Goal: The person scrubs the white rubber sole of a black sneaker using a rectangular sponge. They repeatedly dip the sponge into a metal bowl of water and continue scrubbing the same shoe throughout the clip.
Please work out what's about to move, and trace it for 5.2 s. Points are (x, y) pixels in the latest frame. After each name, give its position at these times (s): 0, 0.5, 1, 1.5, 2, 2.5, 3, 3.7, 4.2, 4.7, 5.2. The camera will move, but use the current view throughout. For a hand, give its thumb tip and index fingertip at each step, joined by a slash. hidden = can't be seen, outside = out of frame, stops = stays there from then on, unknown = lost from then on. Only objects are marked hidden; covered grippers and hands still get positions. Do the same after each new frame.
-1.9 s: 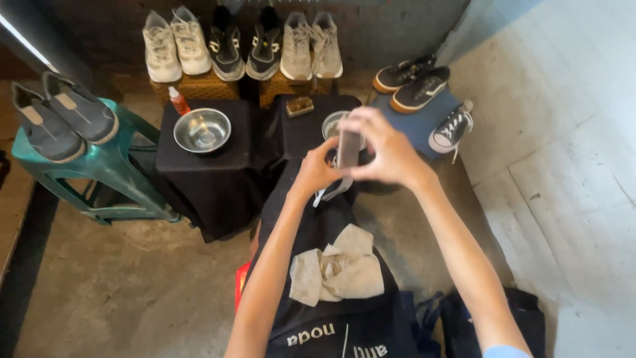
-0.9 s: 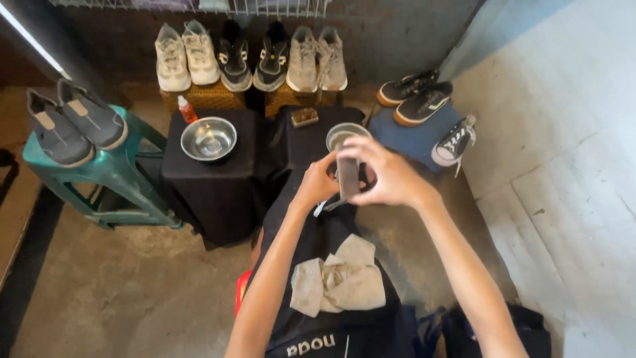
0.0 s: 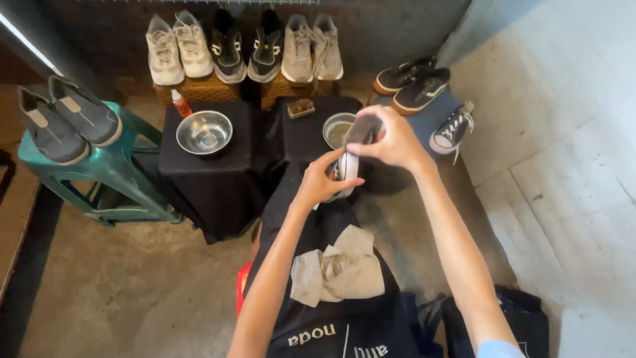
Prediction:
rectangular grey-brown sponge: (361, 132) (356, 139) (353, 138) (355, 138) (352, 146) (350, 155) (349, 161) (361, 148) (361, 161) (356, 156) (358, 141)
black sneaker with white rubber sole: (344, 172) (345, 177) (346, 175) (346, 177) (345, 179) (341, 184) (339, 189) (339, 172) (339, 171) (339, 173) (344, 176)
left hand: (361, 185)/(345, 150) (359, 188)/(346, 160) (361, 188)/(348, 159) (364, 191)/(345, 156) (364, 191)/(348, 157) (362, 191)/(349, 156) (359, 188)/(347, 152) (350, 183)/(344, 143) (344, 182)/(341, 142) (353, 185)/(346, 146) (360, 187)/(346, 147)
right hand: (350, 154)/(357, 115) (348, 161)/(350, 122) (345, 163)/(348, 125) (342, 159)/(352, 125) (345, 168)/(350, 128) (349, 180)/(346, 136) (344, 193)/(347, 139) (344, 174)/(368, 126) (348, 188)/(365, 142) (355, 189)/(349, 141) (351, 169)/(354, 125)

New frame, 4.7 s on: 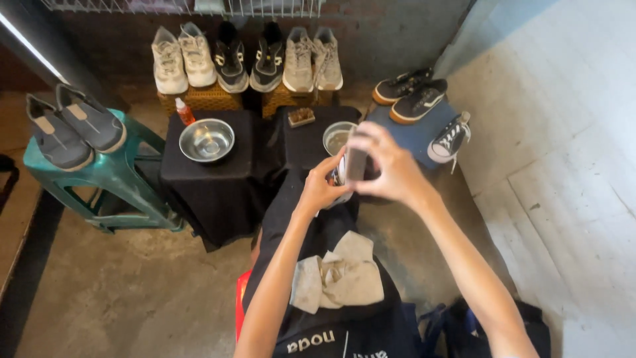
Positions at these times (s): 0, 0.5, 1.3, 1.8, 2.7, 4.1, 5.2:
rectangular grey-brown sponge: (356, 159) (358, 145) (361, 142) (358, 140) (353, 163) (351, 157) (355, 154)
left hand: (353, 188)/(346, 151) (360, 191)/(347, 151) (364, 196)/(347, 160) (363, 195)/(345, 161) (347, 182)/(343, 145) (362, 184)/(346, 146) (359, 185)/(347, 139)
right hand: (355, 192)/(349, 145) (352, 172)/(354, 130) (350, 164)/(356, 126) (348, 162)/(355, 125) (342, 192)/(353, 144) (351, 190)/(342, 136) (354, 181)/(347, 134)

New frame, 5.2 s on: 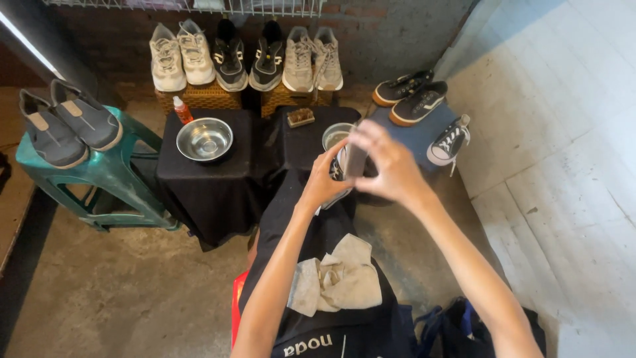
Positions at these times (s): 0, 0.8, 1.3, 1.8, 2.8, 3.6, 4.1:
rectangular grey-brown sponge: (356, 156) (360, 140) (351, 155) (347, 175) (355, 152) (364, 164) (365, 154)
right hand: (354, 183)/(348, 136) (360, 170)/(353, 125) (352, 183)/(344, 138) (353, 200)/(337, 160) (350, 179)/(349, 134) (359, 193)/(367, 149) (359, 180)/(359, 138)

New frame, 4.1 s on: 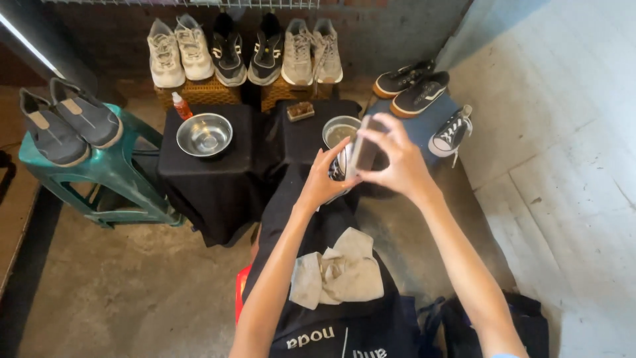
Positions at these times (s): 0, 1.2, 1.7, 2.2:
black sneaker with white rubber sole: (340, 167) (342, 178) (349, 178) (348, 181)
left hand: (364, 184)/(351, 136) (365, 194)/(352, 151) (367, 201)/(346, 153) (367, 201)/(337, 148)
right hand: (359, 175)/(359, 133) (349, 178)/(350, 137) (353, 159)/(359, 128) (354, 162)/(357, 133)

